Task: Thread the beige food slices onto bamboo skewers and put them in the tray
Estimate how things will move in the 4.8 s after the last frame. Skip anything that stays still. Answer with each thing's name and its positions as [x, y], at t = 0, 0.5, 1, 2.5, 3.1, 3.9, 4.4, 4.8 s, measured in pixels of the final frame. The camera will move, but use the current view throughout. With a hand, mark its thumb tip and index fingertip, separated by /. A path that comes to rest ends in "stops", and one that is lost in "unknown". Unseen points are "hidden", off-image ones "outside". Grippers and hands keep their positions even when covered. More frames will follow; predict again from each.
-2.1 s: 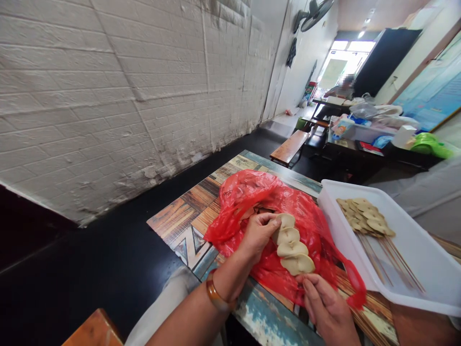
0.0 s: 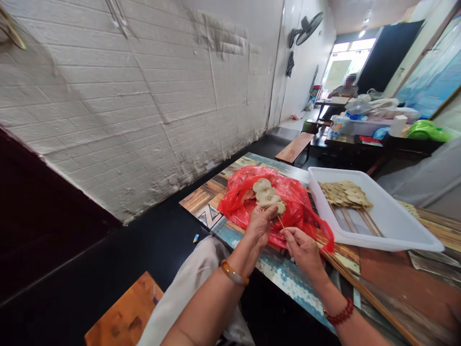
bamboo skewer loaded with beige slices: [269, 197] [274, 197] [272, 199] [267, 208] [263, 212] [266, 211] [268, 204] [267, 198]
left hand: [279, 205]/[276, 201] [286, 208]/[282, 204] [276, 201]/[275, 199] [264, 200]/[264, 200] [249, 192]/[254, 194] [251, 192]/[256, 195] [265, 201]/[269, 197] [266, 197]/[263, 191]
right hand: [286, 232]/[281, 235] [287, 231]/[283, 234] [286, 232]/[281, 234] [281, 238]/[279, 241] [277, 240]/[277, 244] [279, 239]/[278, 242] [283, 231]/[280, 236] [284, 225]/[279, 229]

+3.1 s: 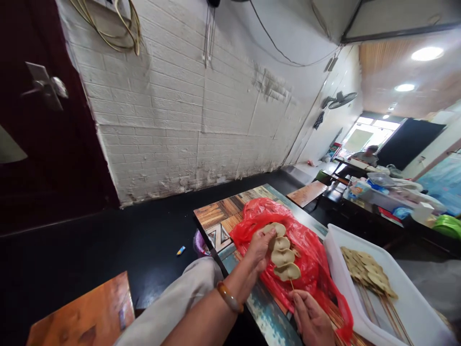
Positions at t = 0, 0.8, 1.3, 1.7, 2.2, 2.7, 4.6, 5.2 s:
bamboo skewer loaded with beige slices: [282, 255] [285, 254] [290, 247] [290, 240] [318, 241] [391, 246] [372, 264] [372, 264]
left hand: [277, 228]/[279, 231] [279, 229]/[279, 233] [292, 245]/[293, 240] [292, 240]/[287, 231] [280, 249]/[277, 245] [283, 254]/[280, 250] [286, 258]/[283, 254] [285, 260]/[282, 257]
right hand: [293, 294]/[288, 300] [295, 294]/[290, 296] [300, 286]/[293, 290] [303, 280]/[295, 282] [327, 285]/[318, 280] [408, 290]/[399, 289] unknown

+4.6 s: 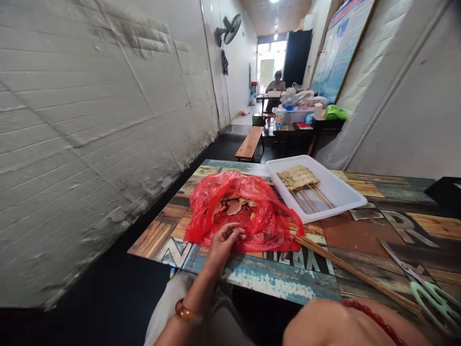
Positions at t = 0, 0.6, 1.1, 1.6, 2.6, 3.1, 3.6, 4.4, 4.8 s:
bundle of bare bamboo skewers: [353, 270] [353, 270] [335, 261] [334, 264] [317, 264] [343, 264] [346, 270] [329, 254] [329, 254]
single bamboo skewer: hidden hidden hidden hidden [296, 263] [249, 228] [254, 236] [262, 250] [263, 246]
left hand: [241, 229]/[240, 225] [241, 231]/[241, 227] [240, 234]/[240, 231] [252, 236]/[253, 229] [263, 265]/[260, 269] [212, 243]/[213, 251] [222, 249]/[220, 257] [217, 222]/[220, 224] [223, 205]/[224, 191]

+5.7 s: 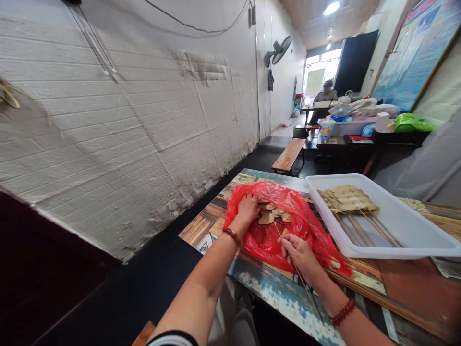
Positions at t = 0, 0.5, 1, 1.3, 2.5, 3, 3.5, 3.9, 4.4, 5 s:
red plastic bag: [277, 222] [279, 224] [279, 225] [278, 225] [281, 232] [282, 237] [277, 238] [277, 232] [278, 223] [279, 228]
single bamboo skewer: [297, 267] [298, 266] [298, 266] [298, 264] [298, 259] [296, 257] [296, 258] [293, 255] [299, 260] [318, 263]
left hand: [260, 210]/[258, 202] [259, 208]/[259, 208] [252, 198]/[255, 182] [250, 200]/[254, 198] [262, 193]/[262, 193] [261, 197]/[262, 197] [253, 247]/[242, 223] [254, 241]/[251, 223] [240, 224]/[235, 208] [264, 242]/[266, 237]
right hand: [280, 240]/[279, 244] [283, 237]/[282, 241] [285, 235]/[284, 241] [289, 234]/[288, 238] [293, 232]/[290, 236] [293, 231]/[289, 237] [290, 230]/[288, 235] [288, 230]/[286, 237] [286, 235]/[286, 242] [305, 231]/[300, 234]

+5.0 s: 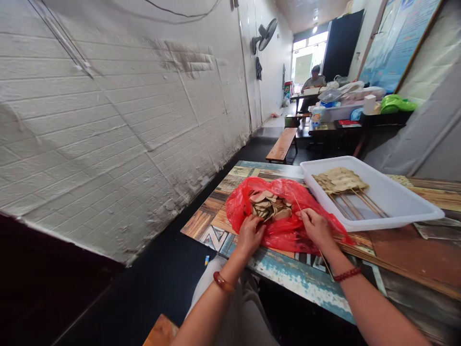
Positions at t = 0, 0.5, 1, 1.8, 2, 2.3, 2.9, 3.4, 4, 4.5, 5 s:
single bamboo skewer: [315, 240] [313, 254] [300, 243] [305, 265] [304, 266] [302, 265] [310, 274] [311, 272] [313, 275] [318, 278] [317, 278]
beige food slice: hidden [267, 225] [253, 223] [260, 225] [271, 218] [274, 217] [275, 218] stops
left hand: [264, 227]/[266, 222] [273, 232]/[276, 233] [251, 222]/[253, 225] [259, 224]/[261, 221] [271, 218]/[271, 217] [273, 218]/[272, 217] [274, 220]/[272, 218] [273, 219]/[271, 217] [273, 220]/[271, 217] [275, 222]/[272, 217] [277, 224]/[276, 220]
right hand: [302, 213]/[297, 216] [294, 224]/[292, 231] [280, 210]/[277, 213] [284, 231]/[283, 229] [288, 230]/[288, 231] [287, 230]/[288, 233] [286, 238]/[281, 236] [285, 238]/[279, 233] stops

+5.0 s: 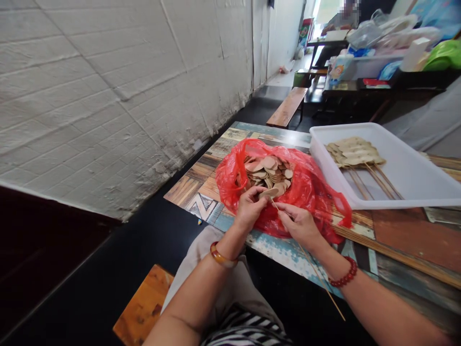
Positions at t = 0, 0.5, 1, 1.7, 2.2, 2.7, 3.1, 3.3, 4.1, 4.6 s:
single bamboo skewer: [308, 256] [309, 255] [305, 250] [298, 249] [298, 250] [299, 250] [300, 252] [300, 252] [299, 253] [295, 250]
left hand: [271, 197]/[270, 193] [274, 199]/[272, 194] [266, 194]/[265, 188] [262, 194]/[261, 188] [265, 196]/[264, 190] [266, 195]/[263, 188] [264, 195]/[261, 187] [265, 194]/[261, 186] [271, 198]/[267, 188] [271, 199]/[276, 198]
right hand: [278, 212]/[270, 204] [280, 211]/[273, 207] [279, 211]/[273, 207] [276, 212]/[271, 207] [276, 213]/[271, 207] [277, 212]/[272, 208] [277, 212]/[271, 204] [276, 212]/[271, 206] [275, 210]/[276, 215] [274, 211]/[275, 215]

